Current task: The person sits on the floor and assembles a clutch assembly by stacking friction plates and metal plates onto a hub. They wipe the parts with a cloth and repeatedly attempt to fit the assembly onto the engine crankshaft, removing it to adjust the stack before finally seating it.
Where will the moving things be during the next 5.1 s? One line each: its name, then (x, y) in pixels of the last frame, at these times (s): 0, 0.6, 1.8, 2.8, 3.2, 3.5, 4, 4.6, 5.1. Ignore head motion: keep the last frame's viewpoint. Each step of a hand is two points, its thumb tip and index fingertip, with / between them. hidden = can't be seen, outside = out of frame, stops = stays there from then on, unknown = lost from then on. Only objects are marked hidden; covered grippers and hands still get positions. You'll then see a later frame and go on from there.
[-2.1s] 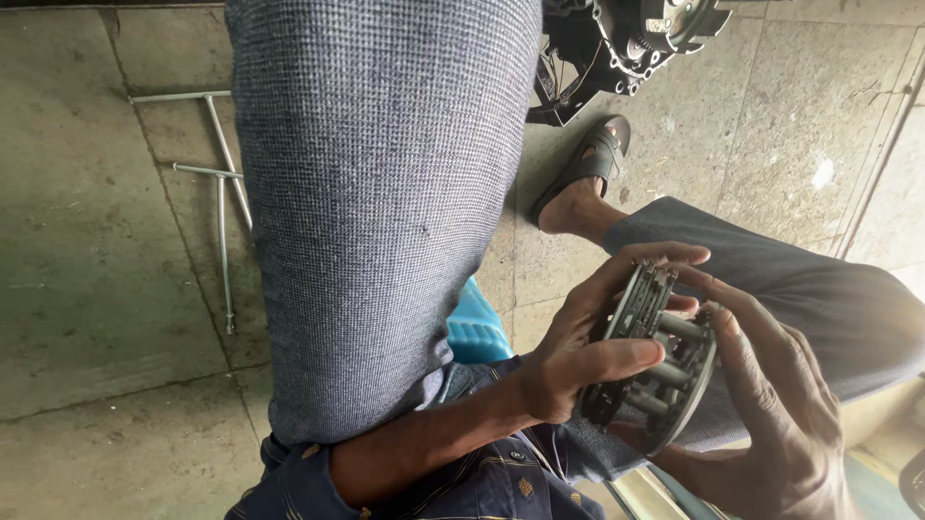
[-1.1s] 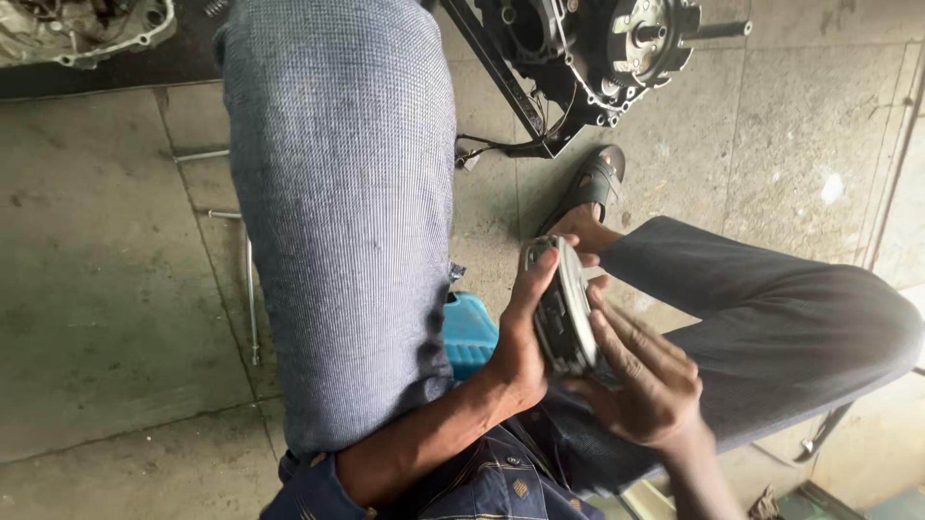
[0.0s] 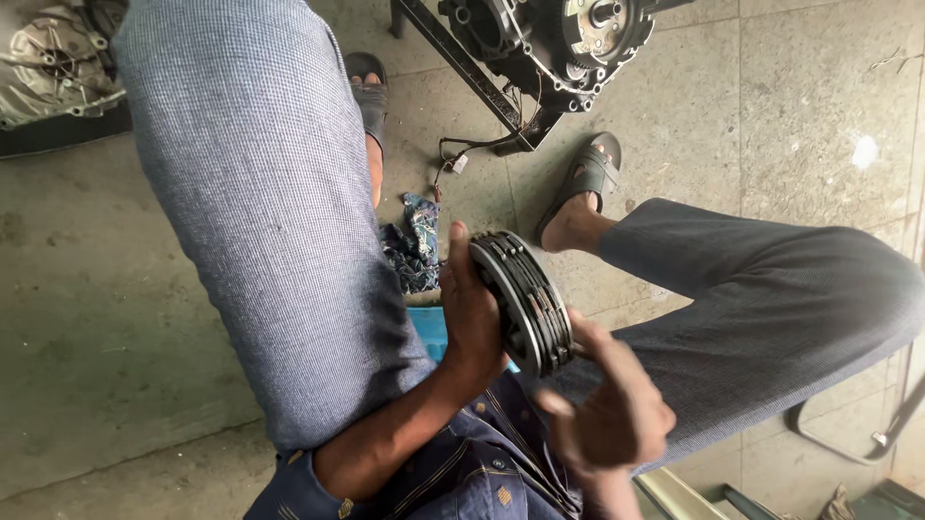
clutch hub with stacked friction plates: (522, 303) (547, 303) (532, 268) (637, 21) outside outside outside outside outside
left hand: (456, 233)/(510, 255) (501, 228)/(541, 265) (520, 227)/(512, 216) outside outside outside (583, 8)/outside (579, 11)/outside (586, 22)/outside
right hand: (540, 384)/(600, 324) (543, 380)/(573, 355) (572, 289)/(561, 263) (655, 65)/(648, 65) (637, 42)/outside (601, 78)/outside (611, 59)/outside (623, 74)/outside (618, 83)/outside

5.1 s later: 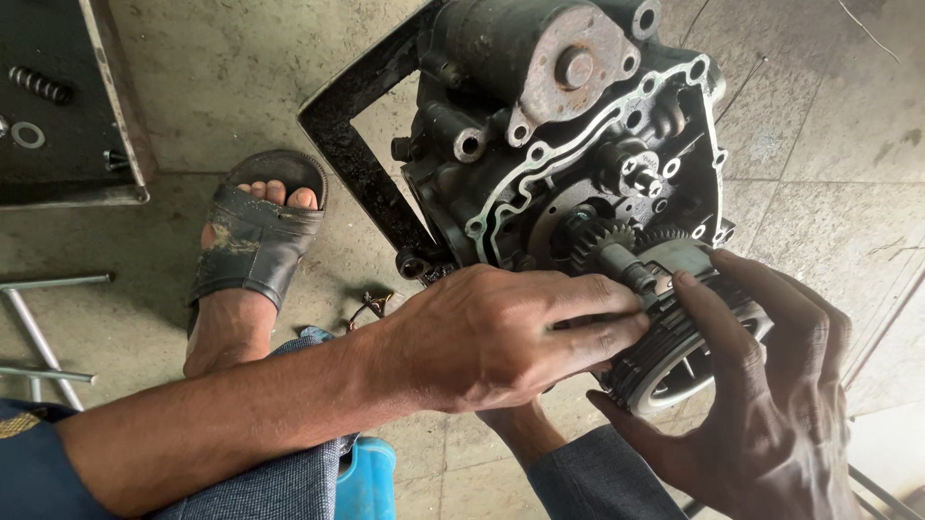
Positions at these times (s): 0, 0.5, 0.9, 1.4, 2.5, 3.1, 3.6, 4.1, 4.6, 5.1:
left hand: (594, 339)/(634, 329) (599, 351)/(623, 342) (589, 344)/(622, 335) (591, 323)/(614, 308) (616, 365)/(624, 348) (585, 364)/(598, 353) (604, 350)/(606, 346) (602, 325)/(679, 300) (626, 357)/(693, 275) (627, 335)/(689, 273)
right hand: (611, 409)/(694, 277) (632, 375)/(654, 361) (625, 370)/(660, 339) (624, 346)/(647, 330) (628, 389)/(693, 288) (622, 400)/(698, 285) (605, 385)/(721, 278) (596, 412)/(754, 271) (718, 315)/(722, 289) (664, 365)/(797, 264)

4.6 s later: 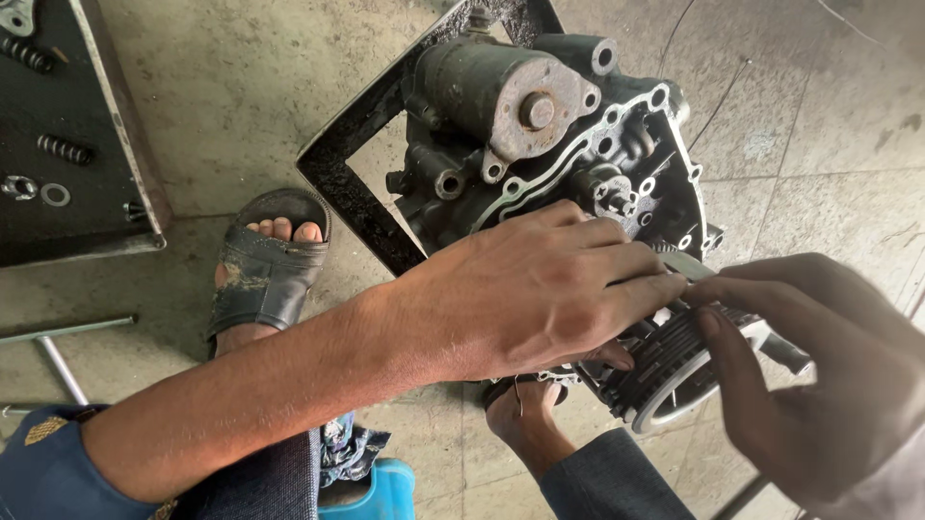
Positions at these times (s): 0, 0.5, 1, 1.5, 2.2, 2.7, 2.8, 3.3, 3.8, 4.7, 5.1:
left hand: (621, 368)/(679, 285) (620, 347)/(674, 284) (625, 321)/(700, 276) (617, 314)/(694, 273) (629, 382)/(648, 370) (611, 394)/(614, 389) (619, 400)/(611, 397) (635, 381)/(625, 346) (618, 364)/(637, 295) (576, 345)/(625, 280) (598, 335)/(641, 293)
right hand: (708, 321)/(709, 296) (661, 373)/(778, 269) (641, 418)/(680, 320) (651, 418)/(696, 311) (645, 430)/(730, 336) (671, 420)/(680, 345) (668, 410)/(665, 359) (656, 400)/(680, 323) (640, 410)/(690, 302) (614, 421)/(715, 316) (617, 377)/(771, 296)

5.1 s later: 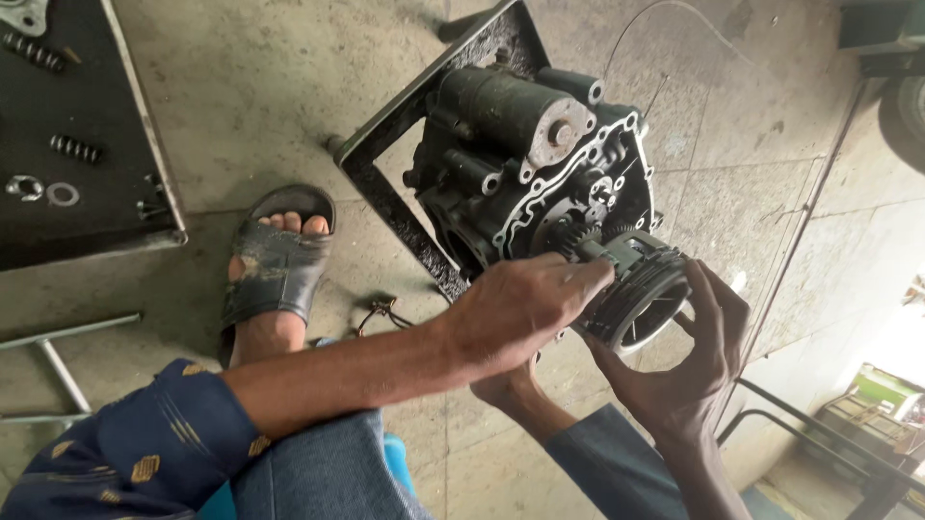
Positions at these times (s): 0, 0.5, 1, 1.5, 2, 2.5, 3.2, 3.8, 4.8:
clutch hub with stacked friction plates: (640, 303) (640, 304) (641, 304) (637, 303) (633, 303) (657, 297) (623, 315) (619, 307) outside
left hand: (583, 291)/(615, 257) (614, 305)/(608, 300) (598, 313)/(598, 303) (577, 314)/(584, 299) (570, 319)/(566, 307) (603, 327)/(611, 301) (591, 298)/(622, 258) (619, 322)/(635, 243) outside
right hand: (594, 323)/(698, 253) (581, 349)/(673, 261) (584, 330)/(697, 265) (578, 356)/(689, 260) (587, 359)/(684, 256) (679, 299)/(722, 230) (630, 268)/(633, 263) (621, 291)/(636, 267) outside

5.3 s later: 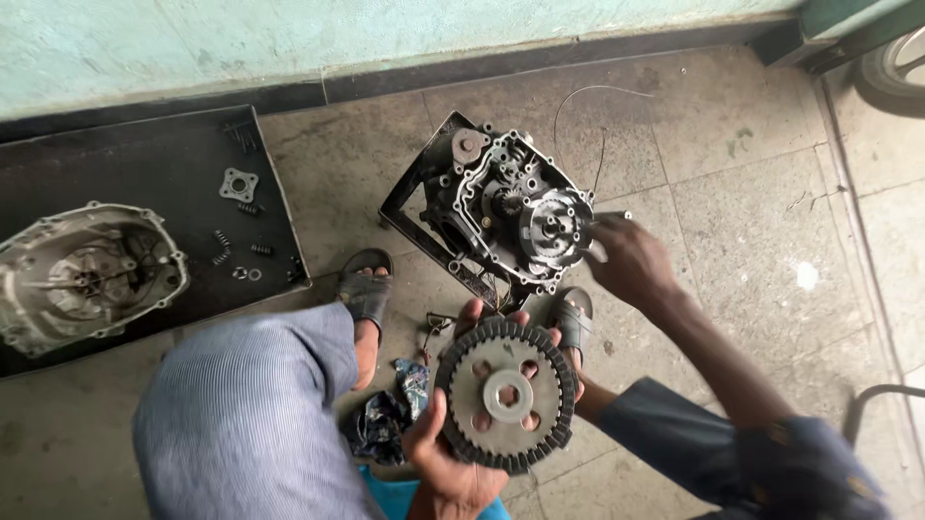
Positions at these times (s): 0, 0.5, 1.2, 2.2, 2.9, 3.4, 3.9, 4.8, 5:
clutch hub with stacked friction plates: (506, 394) (479, 392) (574, 465) (551, 510) (557, 508) (548, 516) outside (566, 502) (569, 507)
silver clutch pressure plate with posts: (555, 225) (635, 190) outside outside outside outside outside outside outside
left hand: (432, 393)/(476, 305) (378, 402)/(444, 298) (507, 464)/(575, 371) (490, 485)/(564, 404) (537, 514)/(584, 403) outside/(585, 436) outside/(563, 425) (522, 460)/(583, 401) (530, 465)/(587, 408)
right hand: (564, 229)/(561, 213) (642, 209)/(642, 199) (665, 514)/(636, 484) outside/(626, 498) outside/(638, 470) outside/(651, 480) outside/(599, 445) outside/(564, 491) outside/(568, 501)

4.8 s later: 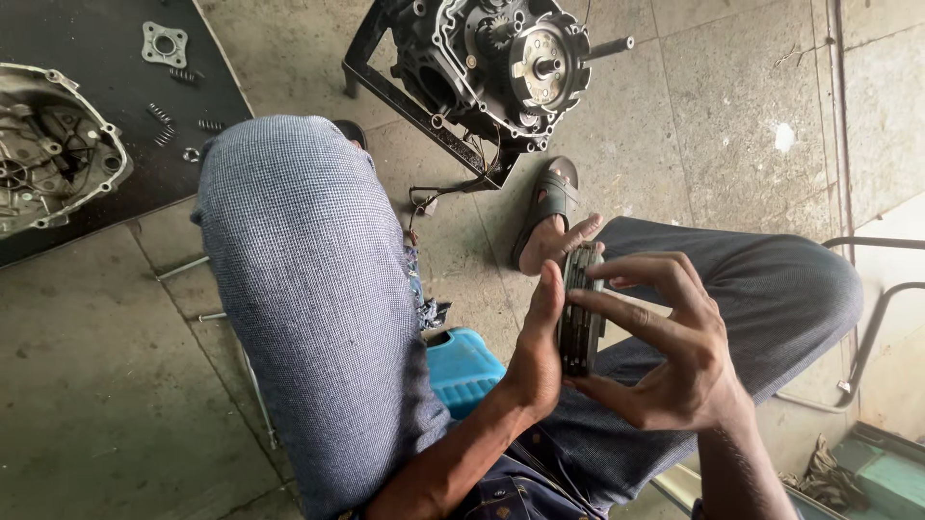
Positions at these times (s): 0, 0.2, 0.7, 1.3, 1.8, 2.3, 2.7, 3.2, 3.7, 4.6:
clutch hub with stacked friction plates: (578, 311) (582, 313) (591, 318) (550, 310) (767, 57) (582, 96) (575, 53) (567, 40) (568, 64) (570, 58)
silver clutch pressure plate with posts: (597, 311) (600, 310) (610, 318) (559, 294) hidden hidden hidden hidden hidden hidden
left hand: (536, 271)/(590, 224) (546, 273)/(595, 227) (576, 288)/(612, 235) (511, 251)/(544, 240) (741, 141)/(619, 61) (554, 66)/(538, 78) (564, 68)/(540, 83) (546, 30)/outside (538, 66)/(550, 37) (537, 71)/(548, 17)
right hand: (581, 371)/(579, 296) (577, 369)/(582, 305) (620, 326)/(629, 244) (574, 378)/(583, 302) (829, 86)/(798, 41) (617, 127)/(597, 140) (603, 107)/(656, 43) (564, 120)/(568, 21) (559, 123)/(574, 19) (549, 124)/(590, 13)

